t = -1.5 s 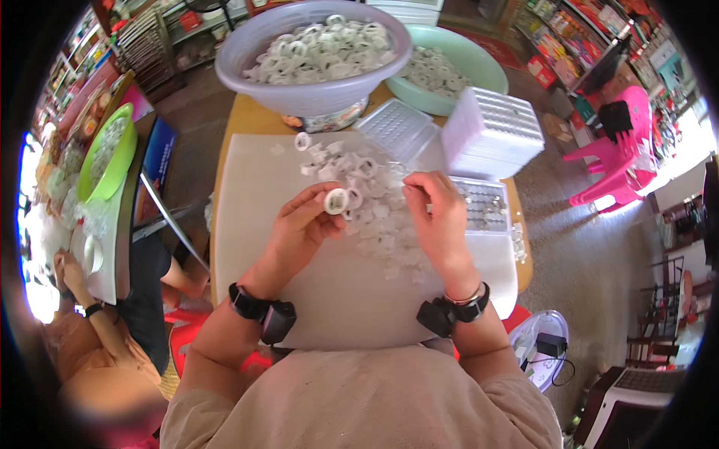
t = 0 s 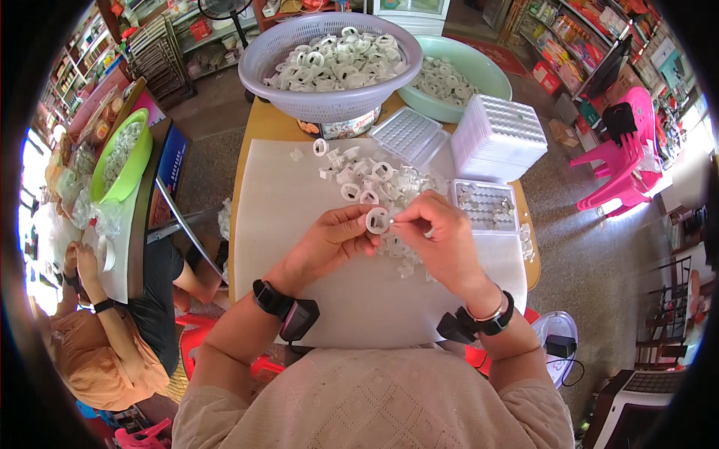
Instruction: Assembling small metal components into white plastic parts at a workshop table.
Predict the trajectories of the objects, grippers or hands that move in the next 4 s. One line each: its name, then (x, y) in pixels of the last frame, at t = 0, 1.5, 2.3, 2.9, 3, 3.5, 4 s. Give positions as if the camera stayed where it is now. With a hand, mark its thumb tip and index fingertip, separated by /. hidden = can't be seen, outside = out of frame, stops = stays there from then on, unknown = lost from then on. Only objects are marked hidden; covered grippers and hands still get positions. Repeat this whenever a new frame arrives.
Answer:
white round plastic housing: (377, 221) (382, 230) (383, 232) (380, 238) (378, 237) (380, 232) (381, 229)
left hand: (362, 217)/(382, 211) (373, 226)/(388, 220) (374, 228)/(391, 221) (374, 230)/(388, 228) (373, 231)/(387, 228) (372, 227)/(385, 221) (370, 223)/(385, 219)
right hand: (402, 224)/(406, 223) (463, 227)/(464, 225) (395, 234)/(393, 224) (391, 237)/(392, 230) (391, 238)/(392, 230) (389, 232)/(387, 223) (393, 229)/(391, 213)

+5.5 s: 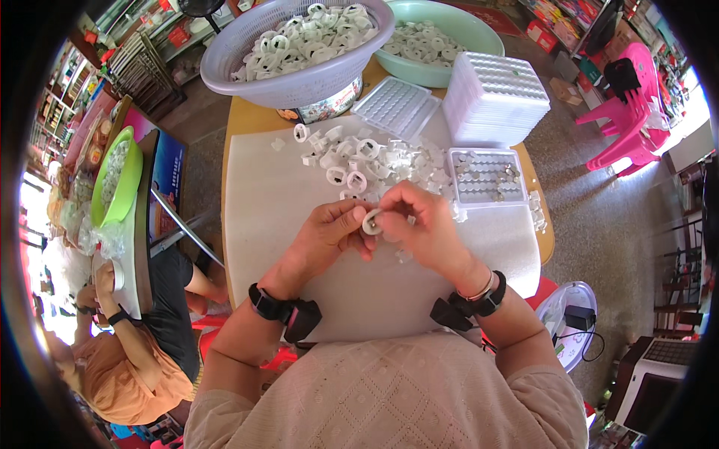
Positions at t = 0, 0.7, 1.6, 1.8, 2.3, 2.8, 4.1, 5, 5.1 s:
white round plastic housing: (372, 222) (351, 190) (368, 208) (375, 212) (372, 205) (377, 211) (362, 193) (374, 208) (374, 208)
small translucent plastic cover: hidden hidden hidden hidden (388, 198) (385, 203) (389, 192) (376, 207) (376, 207)
left hand: (364, 210)/(380, 206) (331, 190)/(346, 179) (354, 207)/(367, 195) (359, 205)/(373, 197) (358, 205)/(372, 193) (363, 209)/(377, 196) (342, 195)/(363, 181) (357, 204)/(377, 194) (358, 205)/(378, 195)
right hand: (384, 216)/(385, 210) (411, 205)/(404, 199) (403, 210)/(405, 205) (407, 201)/(405, 193) (401, 204)/(394, 189) (395, 207)/(388, 193) (410, 197)/(402, 191) (394, 215)/(391, 206) (394, 214)/(390, 206)

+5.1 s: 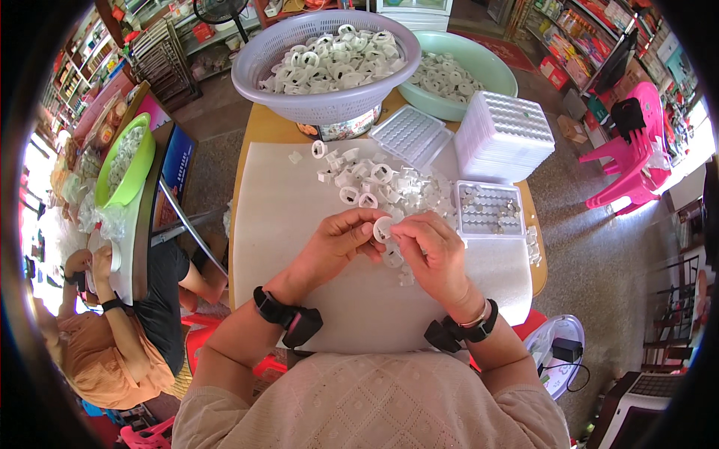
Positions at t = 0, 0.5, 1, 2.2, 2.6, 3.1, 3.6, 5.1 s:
white round plastic housing: (383, 229) (381, 231) (385, 226) (381, 231) (379, 233) (449, 82) hidden hidden
left hand: (369, 225)/(387, 217) (367, 223)/(387, 218) (370, 226)/(380, 214) (375, 241)/(378, 224) (375, 241)/(376, 231) (354, 209)/(363, 215) (346, 201)/(352, 204) (355, 227)/(373, 221)
right hand: (402, 237)/(399, 229) (392, 238)/(394, 216) (393, 234)/(394, 217) (392, 240)/(394, 225) (390, 242)/(393, 230) (461, 122)/(466, 105) (401, 197)/(399, 187) (456, 231)/(454, 221)

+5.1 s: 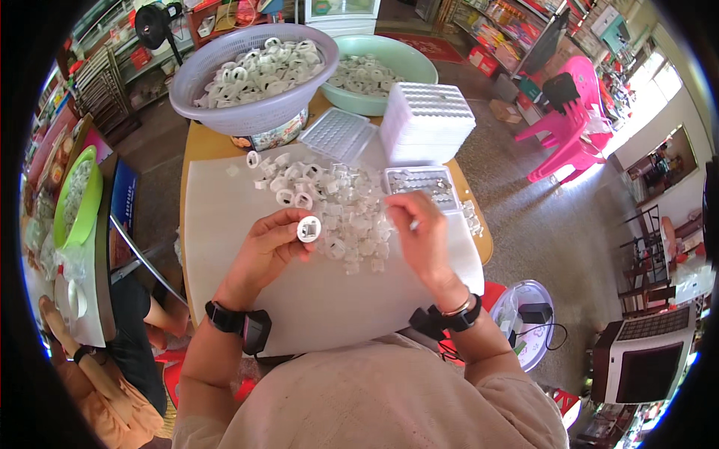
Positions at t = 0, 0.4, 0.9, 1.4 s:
white round plastic housing: (309, 229) (307, 225) (316, 224) (325, 233)
left hand: (296, 224)/(312, 216) (294, 222)/(310, 209) (303, 221)/(321, 210) (310, 228)/(331, 219)
right hand: (392, 213)/(389, 204) (443, 205)/(445, 205) (437, 207)/(439, 206) (334, 237)/(337, 233)

